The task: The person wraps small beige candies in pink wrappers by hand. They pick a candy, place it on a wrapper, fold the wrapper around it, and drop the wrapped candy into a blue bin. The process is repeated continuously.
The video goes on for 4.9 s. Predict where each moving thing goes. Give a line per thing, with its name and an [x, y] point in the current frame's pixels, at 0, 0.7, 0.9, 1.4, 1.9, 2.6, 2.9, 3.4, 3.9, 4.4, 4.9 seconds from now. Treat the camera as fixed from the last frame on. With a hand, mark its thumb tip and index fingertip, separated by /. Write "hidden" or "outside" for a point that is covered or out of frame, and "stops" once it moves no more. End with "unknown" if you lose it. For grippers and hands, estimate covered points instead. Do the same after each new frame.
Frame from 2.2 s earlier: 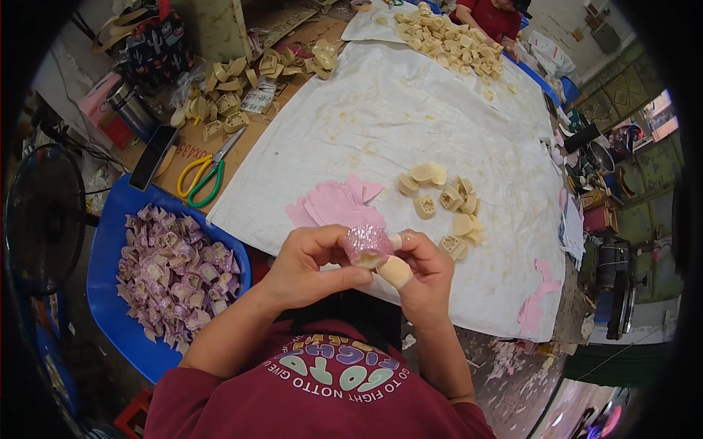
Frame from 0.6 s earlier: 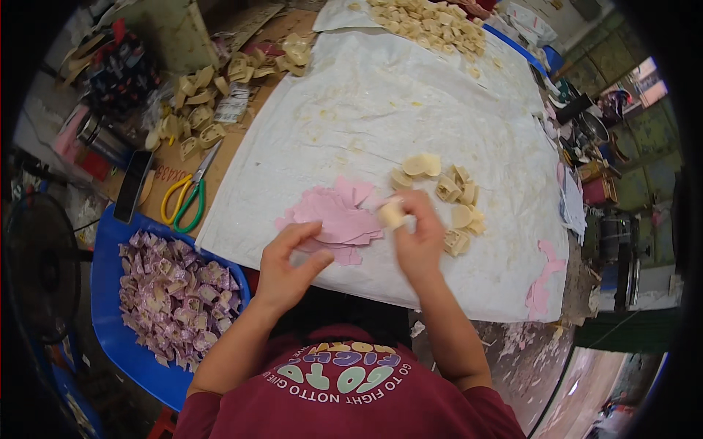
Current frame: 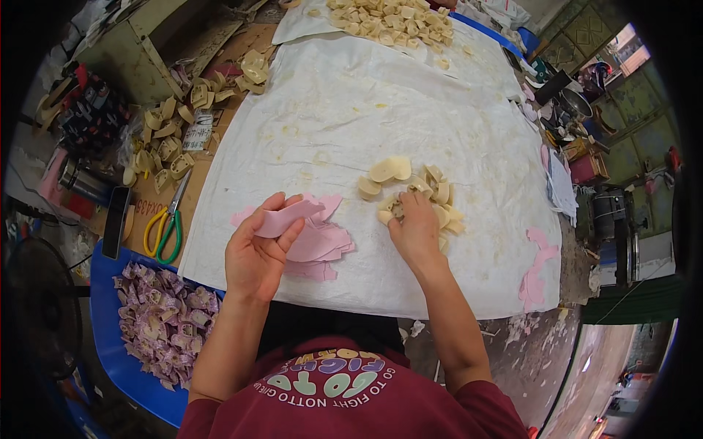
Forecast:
beige candy piece: [398, 209] [290, 300] [295, 302] [286, 305] [302, 289] [323, 292] [314, 304] [314, 283] [314, 296] [297, 337] [325, 321]
pink wrapper: [286, 216] [294, 235] [279, 248] [247, 272] [279, 271] [311, 294] [305, 310] [300, 295] [296, 296] [312, 314] [339, 305]
left hand: [259, 207]/[281, 194] [274, 218]/[296, 205] [265, 231]/[292, 210] [264, 260]/[297, 232] [291, 263]/[309, 245] [315, 276]/[323, 265] [322, 287]/[331, 269] [307, 259]/[310, 256] [314, 293]/[312, 275] [306, 326]/[302, 328] [324, 320]/[328, 318]
right hand: [391, 216]/[398, 197] [314, 300]/[315, 273] [319, 299]/[325, 271] [320, 295]/[322, 277] [345, 284]/[344, 273] [353, 290]/[357, 282] [339, 297]/[346, 285] [333, 277]/[340, 265] [335, 298]/[339, 254] [409, 267]/[387, 245] [376, 297]/[357, 285]

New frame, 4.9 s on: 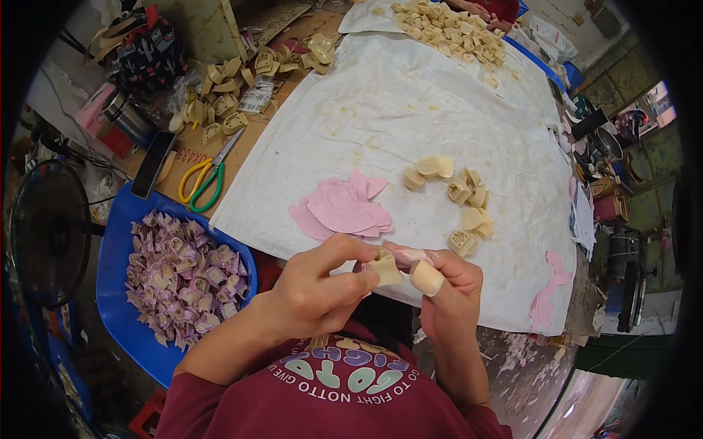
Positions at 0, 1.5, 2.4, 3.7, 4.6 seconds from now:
beige candy piece: [383, 269] [385, 245] [365, 238] [366, 208] [387, 254]
pink wrapper: [400, 256] [381, 236] [357, 242] [360, 204] [386, 261]
left hand: [366, 283]/[373, 278] [388, 250]/[380, 238] [346, 206]/[376, 205] [375, 198]/[374, 158] [380, 271]/[405, 206]
right hand: [419, 269]/[403, 254] [400, 252]/[399, 239] [384, 261]/[391, 236] [372, 230]/[379, 185] [410, 237]/[396, 223]

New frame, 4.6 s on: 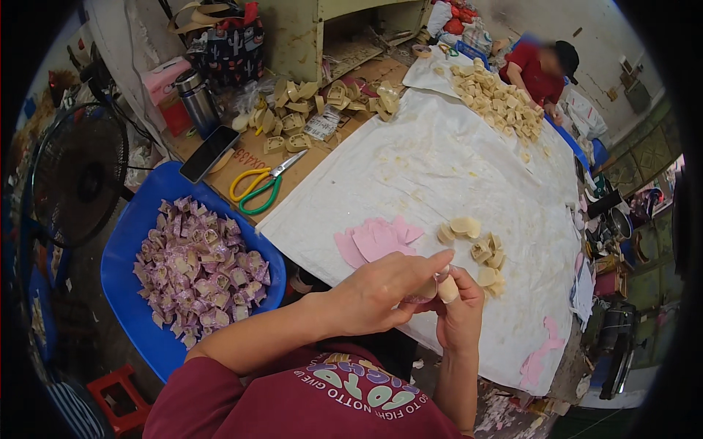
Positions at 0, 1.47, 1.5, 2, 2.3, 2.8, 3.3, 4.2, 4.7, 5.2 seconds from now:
beige candy piece: [424, 289] [416, 290] [418, 290] [423, 276] [420, 270] [415, 271] [408, 275] [370, 262] [366, 267] [351, 268]
pink wrapper: [422, 294] [410, 299] [411, 300] [421, 283] [419, 277] [416, 269] [412, 270] [373, 262] [368, 266] [355, 268]
left hand: [414, 303]/[453, 252] [403, 305]/[414, 273] [403, 304]/[413, 272] [424, 292]/[418, 261] [420, 285]/[411, 258] [419, 282]/[407, 255] [413, 290]/[406, 259] [379, 279]/[374, 237] [372, 279]/[364, 244] [357, 283]/[353, 244]
right hand: [444, 278]/[433, 266] [429, 275]/[430, 277] [430, 275]/[431, 277] [442, 262]/[433, 261] [442, 258]/[428, 253] [433, 266]/[424, 252] [422, 279]/[420, 255] [388, 278]/[396, 243] [384, 268]/[377, 253] [373, 285]/[372, 262]

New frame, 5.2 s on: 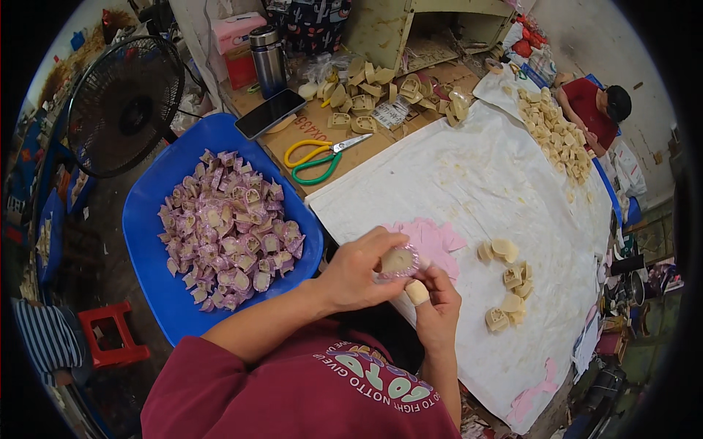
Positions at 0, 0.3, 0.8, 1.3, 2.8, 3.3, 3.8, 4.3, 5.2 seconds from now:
beige candy piece: [397, 262] [315, 204] [287, 180] [286, 194] hidden hidden hidden hidden hidden
pink wrapper: [400, 263] [320, 204] [288, 180] [290, 194] hidden hidden hidden hidden hidden
pink wrapper: hidden [425, 248] [425, 248] [425, 248] [454, 257] [488, 249] [503, 257] [488, 239] [473, 250]
beige candy piece: [497, 319] [497, 319] [497, 319] [497, 319] [497, 319] [500, 298] [477, 282] [459, 282] [476, 281]
left hand: [399, 279]/[406, 239] [328, 228]/[320, 177] [298, 204]/[284, 152] [304, 205]/[288, 169] [457, 241]/[461, 244] [494, 242]/[494, 248] [499, 241]/[497, 271] [475, 222]/[493, 240] [469, 238]/[488, 238]
right hand: [413, 284]/[416, 261] [427, 278]/[424, 267] [424, 278]/[422, 269] [426, 290]/[425, 278] [478, 307]/[491, 295] [485, 308]/[511, 293] [493, 304]/[502, 291] [456, 297]/[482, 269] [475, 293]/[497, 281]

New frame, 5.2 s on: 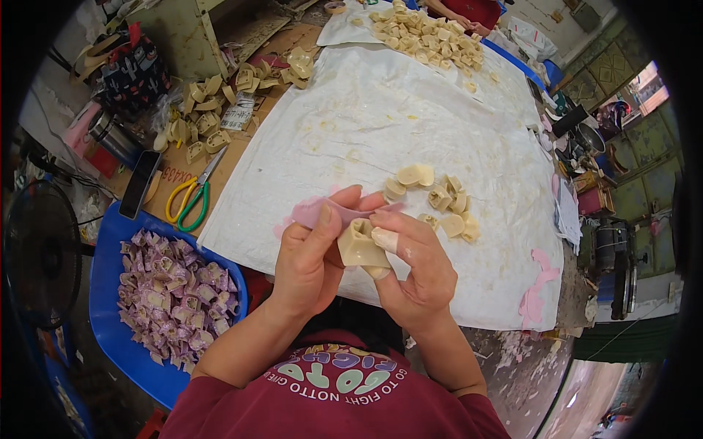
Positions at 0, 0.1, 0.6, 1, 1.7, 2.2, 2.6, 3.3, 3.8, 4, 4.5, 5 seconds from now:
pink wrapper: [341, 213] [342, 214] [346, 217] [366, 233] [353, 255] [360, 238] [359, 251] [390, 256] [383, 233] [367, 229] [378, 247] [360, 245]
beige candy piece: [361, 245] [363, 247] [370, 245] [378, 238] [369, 250] [376, 232] [377, 245] [370, 269] [375, 235] [371, 234] [372, 247] [363, 242]
left hand: [326, 205]/[360, 187] [323, 209]/[360, 189] [336, 216]/[370, 198] [351, 226]/[368, 217] [366, 246]/[381, 212] [366, 227]/[370, 220] [361, 243]/[364, 238] [350, 280]/[359, 273] [362, 249]/[368, 242] [361, 246]/[364, 239] [372, 235]/[363, 228] [362, 233]/[355, 228]
right hand: [374, 254]/[383, 234] [377, 256]/[384, 237] [380, 255]/[391, 238] [389, 256]/[395, 238] [382, 259]/[382, 245] [370, 241]/[382, 227] [373, 255]/[387, 241] [406, 268]/[393, 253] [383, 254]/[383, 228] [380, 249]/[384, 227] [391, 246]/[388, 236] [380, 239]/[377, 230]

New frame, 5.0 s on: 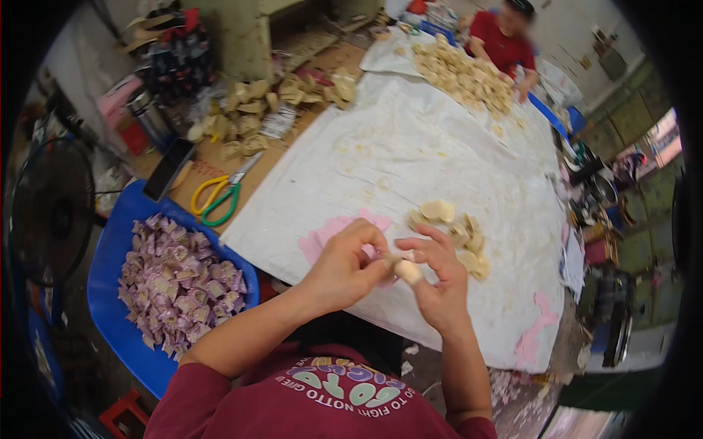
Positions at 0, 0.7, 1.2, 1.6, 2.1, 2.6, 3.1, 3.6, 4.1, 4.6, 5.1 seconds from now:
pink wrapper: [388, 269] [394, 245] [384, 236] [386, 257] [394, 260] [404, 276] [394, 290] [403, 272] [402, 266] [397, 262] [404, 264]
beige candy piece: [390, 267] [396, 248] [387, 251] [384, 265] [397, 266] [404, 276] [397, 289] [403, 275] [402, 266] [396, 262] [403, 267]
left hand: [389, 258]/[384, 253] [389, 235]/[411, 221] [385, 233]/[382, 208] [391, 235]/[383, 208] [403, 257]/[398, 214] [399, 298]/[402, 208] [379, 299]/[405, 268] [403, 287]/[399, 257] [403, 279]/[391, 253] [400, 275]/[388, 249] [400, 273]/[410, 241]
right hand: [406, 266]/[405, 258] [431, 258]/[431, 230] [397, 248]/[384, 228] [387, 269]/[382, 233] [387, 284]/[402, 240] [410, 276]/[410, 240] [418, 284]/[407, 275] [423, 265]/[415, 252] [422, 259]/[415, 242] [407, 267]/[402, 244] [414, 272]/[388, 278]

